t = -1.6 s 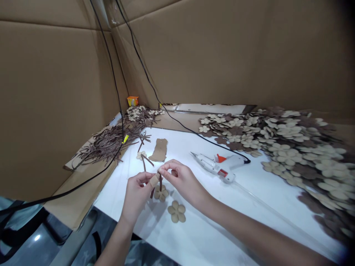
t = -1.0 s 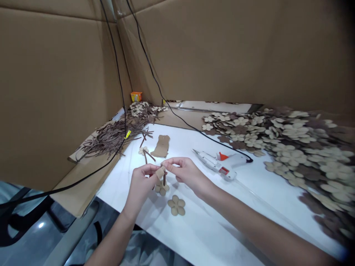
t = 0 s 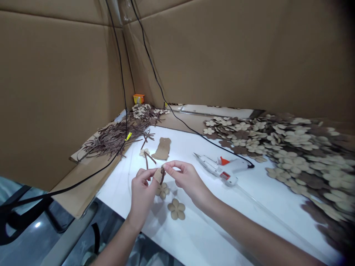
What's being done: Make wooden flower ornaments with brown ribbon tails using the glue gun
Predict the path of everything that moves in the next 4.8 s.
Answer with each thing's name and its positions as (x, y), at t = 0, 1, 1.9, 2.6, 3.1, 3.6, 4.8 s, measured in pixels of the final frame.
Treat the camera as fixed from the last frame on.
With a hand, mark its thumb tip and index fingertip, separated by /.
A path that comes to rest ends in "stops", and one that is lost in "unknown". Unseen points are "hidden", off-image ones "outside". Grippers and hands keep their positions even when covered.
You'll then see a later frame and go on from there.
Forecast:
brown ribbon tails: (162, 177) (160, 177) (140, 192) (149, 191) (152, 193) (151, 192) (151, 190)
left hand: (161, 171)/(163, 171) (160, 172)/(161, 177) (151, 189)/(150, 191) (158, 186)/(158, 190) (154, 190)/(156, 196) (157, 187)/(159, 194) (160, 187)/(160, 193)
right hand: (163, 164)/(162, 171) (161, 168)/(160, 174) (158, 189)/(157, 169) (159, 183)/(159, 187) stops

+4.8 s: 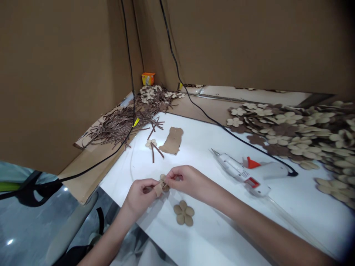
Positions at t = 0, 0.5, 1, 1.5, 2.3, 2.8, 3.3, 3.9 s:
brown ribbon tails: (155, 188) (156, 191) (157, 196) stops
right hand: (166, 180)/(166, 186) (164, 180)/(165, 186) (165, 178)/(167, 186) (165, 180)/(165, 185) (169, 180)/(168, 185) (170, 180)/(169, 185) (170, 179)/(170, 178) (170, 177)/(171, 175)

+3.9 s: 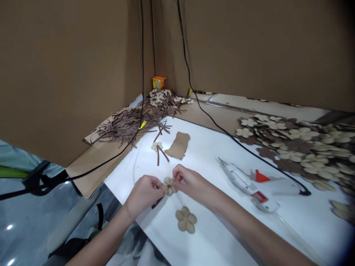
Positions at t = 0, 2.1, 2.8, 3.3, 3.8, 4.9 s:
beige five-petal flower cutout: (169, 186) (170, 175) (179, 169) (179, 168) (181, 169) (182, 169)
brown ribbon tails: (159, 199) (164, 185) (174, 177) stops
left hand: (164, 191)/(162, 194) (151, 177)/(152, 183) (158, 169)/(157, 175) (158, 169)/(158, 176) (157, 171)/(158, 178) (157, 174)/(157, 180)
right hand: (174, 181)/(175, 180) (175, 177)/(177, 172) (186, 174)/(187, 168) (184, 171)/(188, 168) (182, 167)/(185, 165) (184, 168)/(187, 163)

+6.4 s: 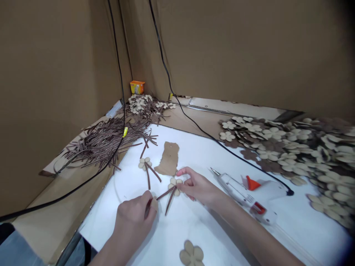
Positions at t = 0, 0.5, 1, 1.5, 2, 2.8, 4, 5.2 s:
beige five-petal flower cutout: (175, 186) (176, 186) (178, 188) (178, 187) (177, 184) (177, 185) (182, 197) (182, 197)
brown ribbon tails: (168, 197) (167, 194) (169, 198) hidden hidden (166, 195) (172, 222) (172, 222)
brown ribbon tails: hidden hidden hidden hidden hidden (136, 147) (170, 186) (171, 193)
left hand: (149, 201)/(149, 209) (149, 200)/(149, 208) (161, 211)/(174, 192) (167, 207)/(179, 190) (173, 206)/(181, 190) (138, 156)/(137, 159) (174, 182)/(167, 185) (177, 197)/(166, 205)
right hand: (178, 183)/(178, 178) (178, 186)/(180, 178) (180, 187)/(176, 180) (182, 186)/(176, 177) (181, 186)/(176, 178) (182, 183)/(176, 179) (182, 198)/(177, 177) (180, 190)/(174, 191)

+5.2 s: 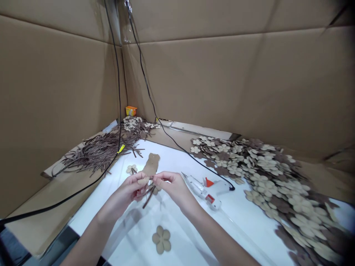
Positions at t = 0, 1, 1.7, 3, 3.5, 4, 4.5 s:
brown ribbon tails: (148, 180) (146, 186) (150, 190) (146, 190) (145, 191) (144, 192) (154, 191)
left hand: (150, 179)/(144, 187) (155, 185)/(149, 191) (151, 189)/(146, 193) (152, 194)/(152, 203) (146, 199)/(149, 205) (143, 185)/(148, 187) (153, 184)/(158, 193)
right hand: (153, 177)/(151, 181) (151, 181)/(153, 183) (152, 183)/(153, 184) (149, 182)/(151, 188) (149, 180)/(152, 187) (149, 180)/(150, 186) (159, 183)/(159, 192)

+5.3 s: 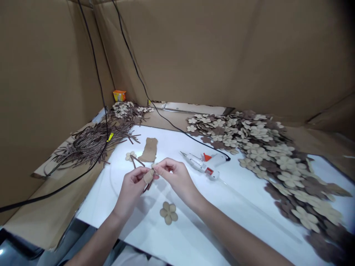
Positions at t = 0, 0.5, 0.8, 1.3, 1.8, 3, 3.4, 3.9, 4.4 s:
beige five-petal flower cutout: (169, 213) (169, 213) (169, 209) (172, 214) (161, 200) (163, 195) stops
brown ribbon tails: (149, 179) (142, 197) (147, 202) (146, 210) (142, 215) (154, 196) stops
left hand: (155, 171)/(156, 176) (149, 186)/(148, 191) (155, 193)/(153, 199) (155, 199)/(151, 210) (150, 206)/(146, 215) (163, 200)/(162, 205) (164, 199)/(160, 206) (158, 197)/(156, 205) (160, 196)/(159, 203)
right hand: (153, 164)/(155, 172) (183, 214)/(162, 202) (170, 219)/(168, 203) (187, 225)/(179, 200) (164, 215)/(171, 210) (167, 196)/(165, 201) (168, 197)/(166, 205) (169, 197)/(169, 205) (168, 192)/(168, 201)

